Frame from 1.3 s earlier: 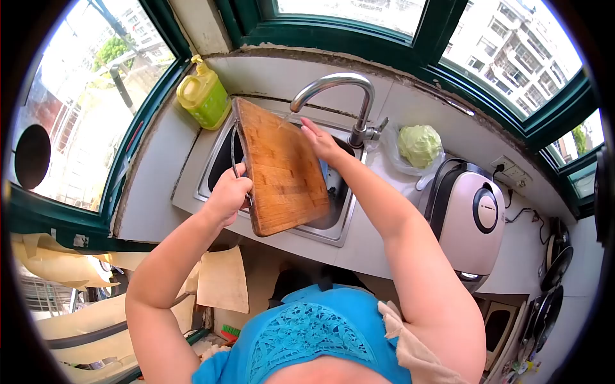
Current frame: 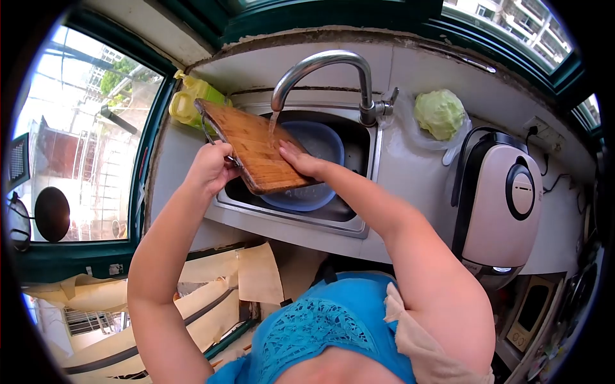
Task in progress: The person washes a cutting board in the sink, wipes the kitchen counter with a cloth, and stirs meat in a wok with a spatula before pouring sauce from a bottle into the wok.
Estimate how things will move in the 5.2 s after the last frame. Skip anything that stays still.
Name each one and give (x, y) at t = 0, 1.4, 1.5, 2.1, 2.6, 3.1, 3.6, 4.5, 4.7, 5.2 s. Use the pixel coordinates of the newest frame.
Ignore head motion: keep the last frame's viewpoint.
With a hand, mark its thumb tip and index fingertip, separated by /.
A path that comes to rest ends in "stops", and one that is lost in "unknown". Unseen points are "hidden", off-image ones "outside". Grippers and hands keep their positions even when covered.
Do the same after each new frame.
wooden cutting board: (256, 147) (249, 159) (258, 157) (221, 182) (218, 165) (199, 185) (250, 158) (277, 163) stops
left hand: (233, 149)/(241, 141) (212, 161)/(218, 141) (210, 162)/(217, 144) (167, 196)/(169, 169) (172, 176)/(174, 157) (148, 200)/(150, 178) (220, 207)/(211, 186) (249, 240)/(246, 225) (243, 246)/(238, 226) (379, 315)/(390, 310)
right hand: (279, 149)/(280, 141) (239, 154)/(240, 145) (221, 179)/(212, 158) (385, 99)/(387, 89) (280, 162)/(269, 158) (307, 166)/(316, 166) (300, 124)/(292, 126) (322, 192)/(338, 166) (340, 242)/(352, 210) (444, 363)/(452, 354)

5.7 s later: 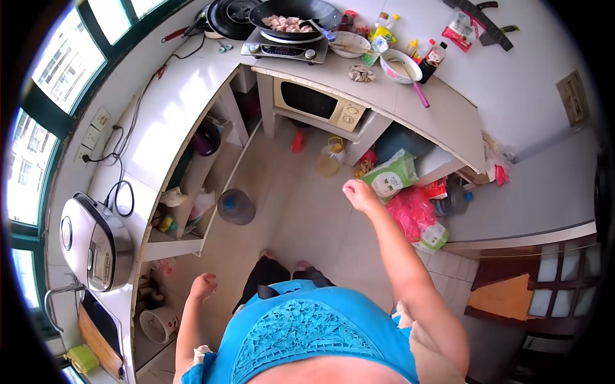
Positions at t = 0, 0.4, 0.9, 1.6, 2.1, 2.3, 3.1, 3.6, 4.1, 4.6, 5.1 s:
crumpled beige cloth: (361, 74) (361, 74) (345, 61) (308, 73) (220, 58) (219, 59) (158, 99) (134, 123) (189, 67) (155, 118) (152, 152)
left hand: (215, 286)/(214, 279) (222, 233)/(223, 232) (214, 181)/(215, 181) (236, 178)/(238, 180) (201, 226)/(203, 225) (201, 230)/(203, 230) (198, 211)/(201, 214) (216, 211)/(218, 214) (234, 251)/(236, 251) (206, 255)/(208, 254) (207, 242)/(207, 241)
right hand: (343, 192)/(343, 187) (362, 94)/(358, 82) (338, 66)/(341, 60) (309, 79)/(309, 72) (219, 64)/(223, 55) (211, 72)/(219, 63) (166, 104)/(167, 102) (144, 131)/(137, 130) (188, 76)/(183, 75) (163, 112)/(152, 113) (170, 169)/(152, 163)

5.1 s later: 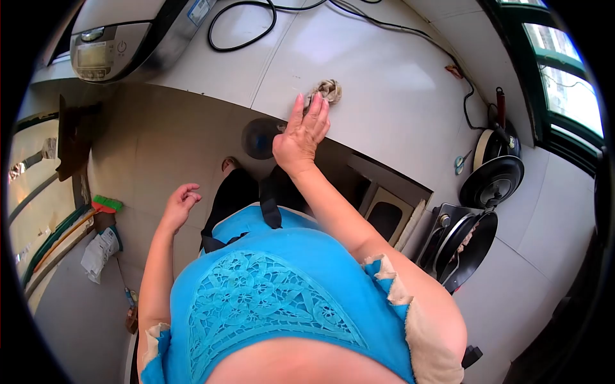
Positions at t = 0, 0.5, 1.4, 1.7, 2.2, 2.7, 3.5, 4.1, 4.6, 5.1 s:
crumpled beige cloth: (325, 95) (247, 71) (324, 16) (264, 22) (258, 108) (260, 48) (415, 180) (318, 95) (309, 55) (94, 130)
black rice cooker power cord: (243, 23) (243, 23) (244, 11) outside (258, 20) (243, 26) stops
left hand: (195, 195)/(198, 186) (173, 219)/(175, 211) (248, 27)/(249, 27) outside (247, 22)/(249, 11) (168, 193)/(167, 185) (156, 219)/(157, 215) (179, 252)/(178, 248) (170, 254)/(170, 249) (125, 263)/(124, 258)
right hand: (292, 132)/(303, 97) (238, 101)/(230, 79) (323, 29)/(332, 17) (262, 34)/(256, 18) (268, 116)/(260, 121) (273, 29)/(260, 19) (426, 173)/(431, 168) (341, 82)/(339, 75) (322, 68)/(318, 61) (96, 119)/(91, 117)

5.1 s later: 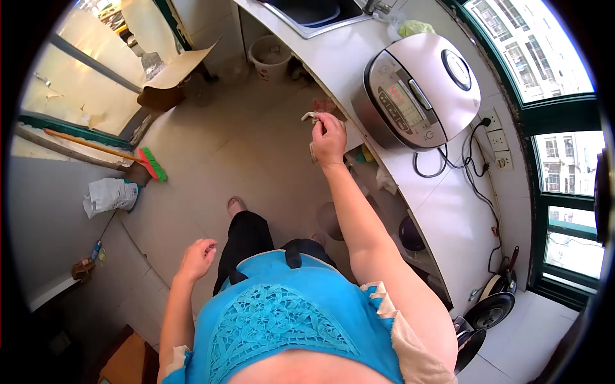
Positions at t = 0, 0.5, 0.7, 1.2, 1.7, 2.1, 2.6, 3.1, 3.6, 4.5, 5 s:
crumpled beige cloth: (312, 127) (349, 58) (363, 36) (339, 38) (258, 9) outside outside outside outside outside (305, 49)
tan cardboard sheet: (176, 75) (176, 75) (176, 75) (176, 75) (176, 75) (176, 75) (181, 66) (145, 55) (139, 51) (148, 43) (148, 43)
left hand: (212, 251)/(213, 245) (146, 169)/(148, 166) (151, 131)/(153, 129) (165, 65)/(168, 65) (148, 51)/(152, 52) (158, 79)/(160, 89) (168, 79)/(166, 81) (114, 67)/(116, 67) (116, 65)/(117, 66) (131, 65)/(140, 66) (159, 52)/(161, 57)
right hand: (323, 123)/(322, 116) (337, 47)/(347, 48) (356, 28)/(361, 27) (329, 27)/(332, 24) (242, 5)/outside outside outside outside outside outside (302, 42)/(304, 34)

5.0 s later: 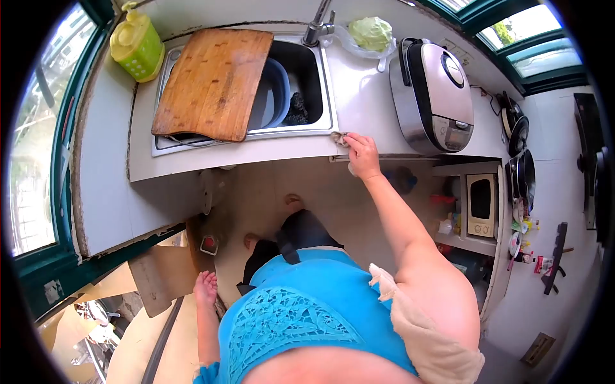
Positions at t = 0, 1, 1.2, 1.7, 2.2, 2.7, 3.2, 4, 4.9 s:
crumpled beige cloth: (342, 141) (345, 145) (324, 170) (180, 158) (156, 152) (135, 146) (135, 146) hidden hidden
left hand: (200, 272)/(207, 272) (231, 249)/(236, 249) (229, 252)/(233, 251) (216, 313)/(219, 312) (218, 306)/(221, 304) (231, 256)/(231, 255) (426, 225)/(417, 233) (481, 194)/(479, 195) (485, 201)/(482, 201)
right hand: (353, 146)/(346, 138) (349, 146)/(348, 148) (335, 162)/(330, 159) (175, 180)/(171, 170) (123, 169)/(122, 145) (378, 252)/(378, 248) (474, 278)/(469, 267) (511, 220)/(517, 214) (522, 218)/(521, 216)

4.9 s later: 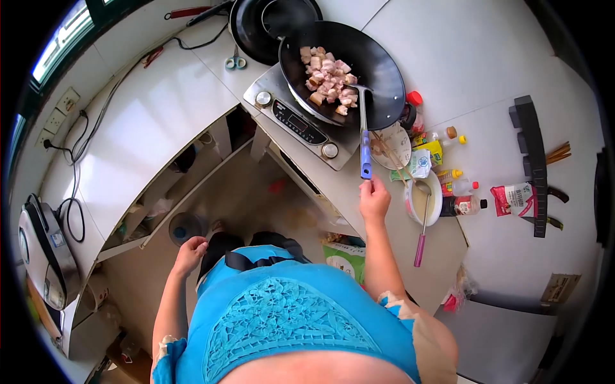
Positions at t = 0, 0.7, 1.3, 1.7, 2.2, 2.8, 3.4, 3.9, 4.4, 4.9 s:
metal spatula with blue handle: (363, 127) (363, 127) (363, 127) (363, 127) (363, 127) (363, 127) (390, 133) (361, 99) (392, 109) (355, 89)
left hand: (206, 243)/(207, 242) (185, 228)/(186, 226) (180, 234)/(181, 232) (182, 232)/(183, 231) (185, 231)/(186, 230) (183, 232)/(184, 231) (189, 223)/(190, 222) (186, 221)/(187, 221) stops
right hand: (367, 180)/(366, 176) (367, 180)/(368, 177) (327, 158)/(334, 143) (326, 159)/(336, 142) (326, 157)/(334, 142) (380, 162)/(385, 159) (421, 183)/(425, 163) (376, 137)/(376, 131) (407, 122)/(402, 129) (380, 118)/(385, 113)

